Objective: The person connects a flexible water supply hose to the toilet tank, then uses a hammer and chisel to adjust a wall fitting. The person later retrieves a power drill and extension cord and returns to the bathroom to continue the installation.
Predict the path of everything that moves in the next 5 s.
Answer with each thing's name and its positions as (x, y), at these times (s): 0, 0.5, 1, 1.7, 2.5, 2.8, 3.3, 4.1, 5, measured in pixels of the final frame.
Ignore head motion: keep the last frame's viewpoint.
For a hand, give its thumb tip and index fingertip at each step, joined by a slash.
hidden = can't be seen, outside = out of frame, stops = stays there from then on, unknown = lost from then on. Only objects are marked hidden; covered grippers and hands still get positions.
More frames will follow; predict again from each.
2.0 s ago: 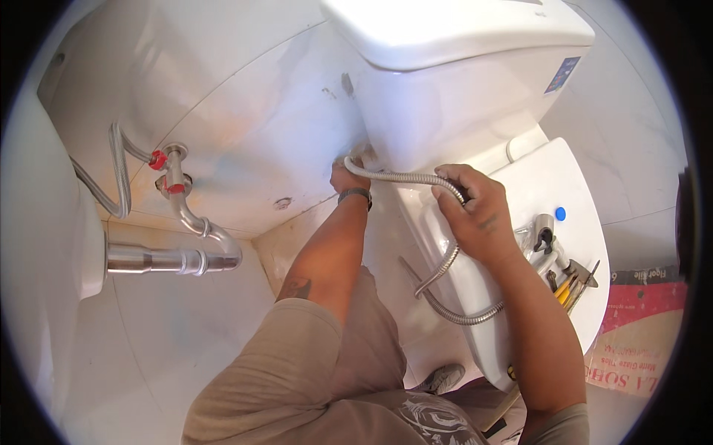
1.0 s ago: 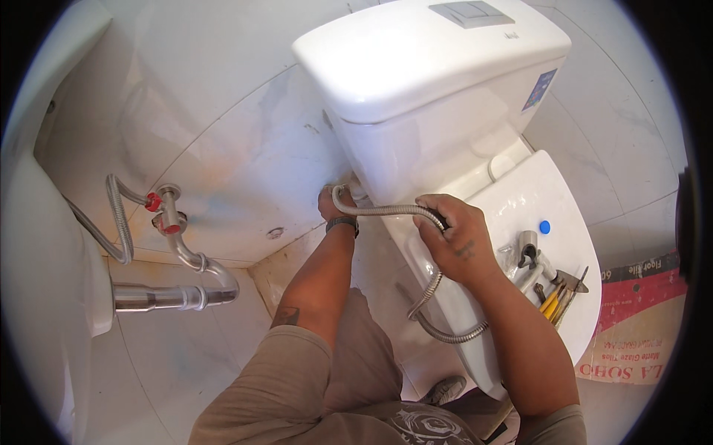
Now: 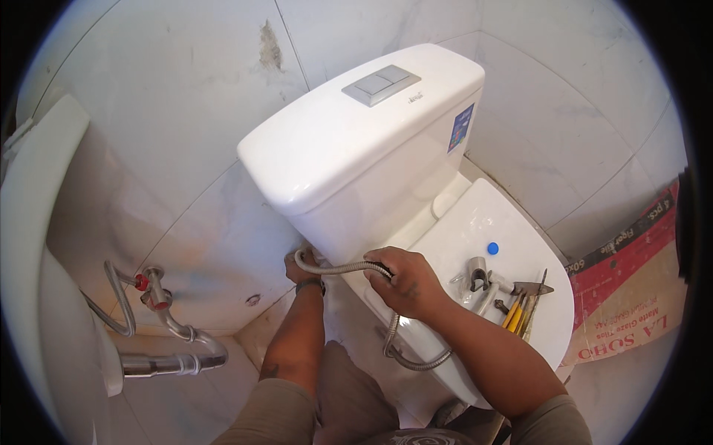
flexible metal hose: (385, 273) (379, 273) (376, 274) (370, 274) (365, 272) (359, 271) (345, 271) (344, 270) (353, 273)

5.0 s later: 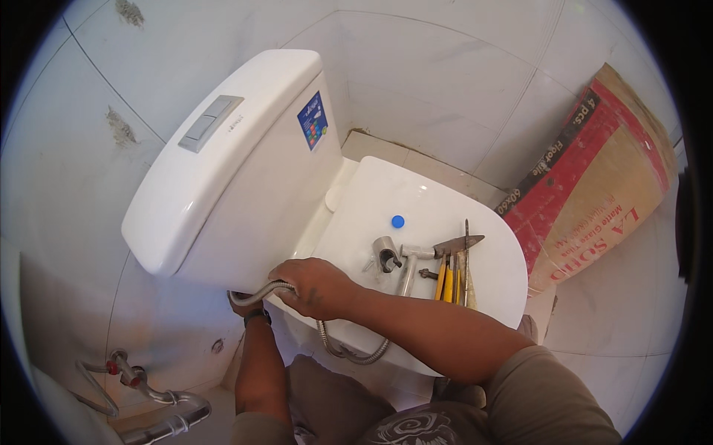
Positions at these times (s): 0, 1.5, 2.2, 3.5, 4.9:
flexible metal hose: (290, 288) (285, 288) (286, 288) (301, 279) (304, 390)
left hand: (242, 280)/(234, 279) (243, 280)/(234, 282) (239, 277)/(239, 279) (247, 281)/(244, 282) (305, 389)/(304, 384)
right hand: (280, 295)/(275, 279) (278, 295)/(274, 279) (280, 295)/(274, 278) (284, 292)/(278, 277) (324, 379)/(313, 342)

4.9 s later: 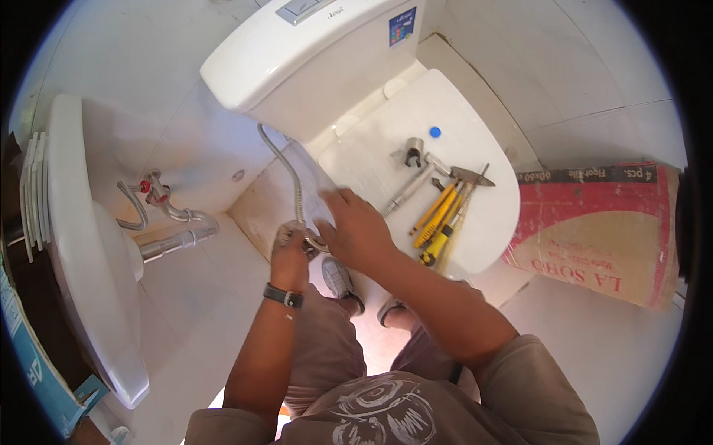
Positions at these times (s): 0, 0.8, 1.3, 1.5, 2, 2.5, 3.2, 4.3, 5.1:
flexible metal hose: (303, 231) (260, 291) (260, 287) (255, 299) (210, 321) (197, 335) (183, 341) (187, 347) (189, 348)
left hand: (304, 231)/(305, 227) (254, 275)/(251, 262) (222, 269)/(225, 254) (242, 305)/(253, 297) (210, 322)/(203, 309) (190, 344)/(192, 325) (180, 342)/(178, 319) (182, 345)/(181, 322) (184, 347)/(182, 323)
right hand: (324, 226)/(329, 194) (453, 229)/(464, 191) (266, 306)/(268, 290) (245, 302)/(245, 289) (277, 191)/(278, 186) (286, 131)/(288, 119) (286, 126)/(290, 120) stops

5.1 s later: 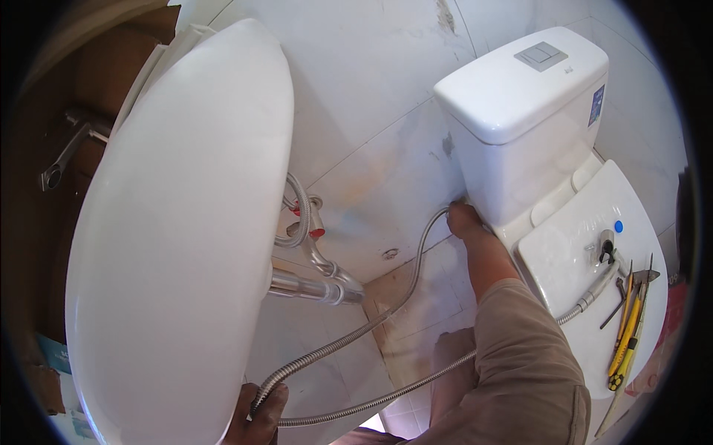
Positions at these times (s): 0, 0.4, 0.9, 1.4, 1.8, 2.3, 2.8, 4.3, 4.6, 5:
flexible metal hose: (255, 409) (256, 410) (256, 413) (257, 411) (255, 411) (253, 411) (250, 415) (253, 416) (255, 417) (276, 416)
left hand: (263, 415)/(287, 389) (267, 416)/(293, 390) (265, 418)/(291, 393) (263, 416)/(289, 391) (257, 414)/(285, 387) (261, 417)/(290, 392) (265, 416)/(292, 392) (261, 422)/(290, 396) (263, 420)/(291, 393) (289, 419)/(307, 400)
right hand: (453, 215)/(454, 213) (447, 216)/(454, 214) (448, 216)/(453, 216) (451, 217)/(455, 212) (448, 218)/(455, 212) (449, 218)/(455, 210) (447, 216)/(456, 214) (447, 221)/(456, 215) (446, 218)/(456, 213) (438, 258)/(444, 253)

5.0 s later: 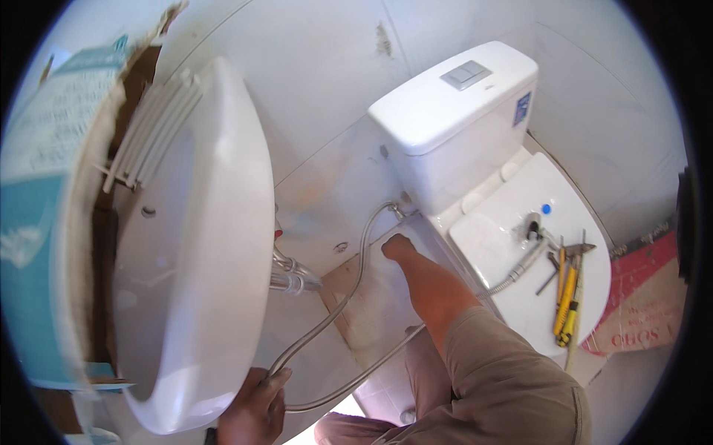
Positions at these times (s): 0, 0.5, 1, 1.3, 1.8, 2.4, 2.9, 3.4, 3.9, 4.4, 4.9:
flexible metal hose: (271, 376) (375, 399) (471, 291) (471, 291) (471, 291) (471, 291) (471, 291) (471, 291) (471, 291) (474, 294) (487, 295)
chrome bidet sprayer: (530, 256) (530, 256) (530, 256) (530, 256) (530, 256) (530, 256) (530, 256) (530, 256) (530, 256) (530, 262) (534, 240)
chrome sprayer holder bracket: (533, 226) (533, 226) (533, 226) (533, 226) (533, 226) (533, 219) (512, 218) (494, 232) (497, 241) (494, 245) (474, 259)
yellow pencil: (560, 273) (560, 273) (560, 273) (559, 260) (561, 252) (583, 204) (560, 200) (543, 215) (545, 227) stops
left hand: (277, 392)/(289, 371) (380, 397)/(380, 381) (442, 395)/(429, 378) (460, 393)/(446, 373) (514, 261)/(515, 227) (532, 242)/(539, 204) (510, 234)/(515, 207) (497, 245)/(493, 224) (493, 237)/(491, 240) (486, 237)/(486, 248) (470, 271)/(475, 245)
right hand: (385, 247)/(391, 242) (491, 302)/(500, 292) (542, 277)/(549, 269) (552, 290)/(561, 284) (548, 274)/(554, 276) (563, 235)/(554, 240) (551, 224)/(550, 219) (546, 251)/(539, 235) (543, 248)/(538, 229) (547, 260)/(542, 247) (561, 238)/(550, 213)

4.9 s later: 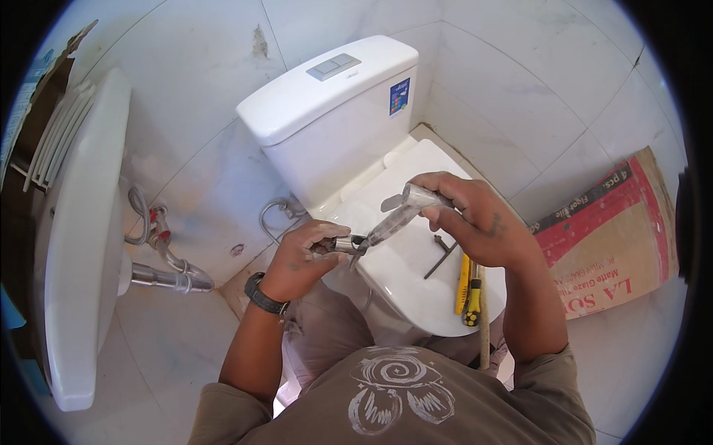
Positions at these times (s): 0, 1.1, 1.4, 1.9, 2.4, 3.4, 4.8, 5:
flexible metal hose: (359, 278) (360, 293) stops
chrome bidet sprayer: (398, 217) (362, 190) (381, 167) (365, 203) (367, 212) (366, 226) (370, 213) (366, 204)
chrome sprayer holder bracket: (345, 245) (343, 237) (331, 235) (341, 238) (348, 246) (351, 250) (340, 249) (338, 238)
left hand: (342, 257)/(346, 231) (331, 240)/(338, 220) (324, 234)/(333, 225) (333, 214)/(337, 237) (340, 221)/(346, 242) (346, 226)/(344, 247) (332, 256)/(336, 235) (338, 251)/(331, 218)
right hand: (428, 211)/(414, 188) (358, 216)/(355, 194) (369, 199)/(369, 190) (358, 231)/(355, 208) (367, 234)/(366, 214) (365, 244)/(366, 224) (358, 237)/(365, 218) (354, 231)/(359, 213)

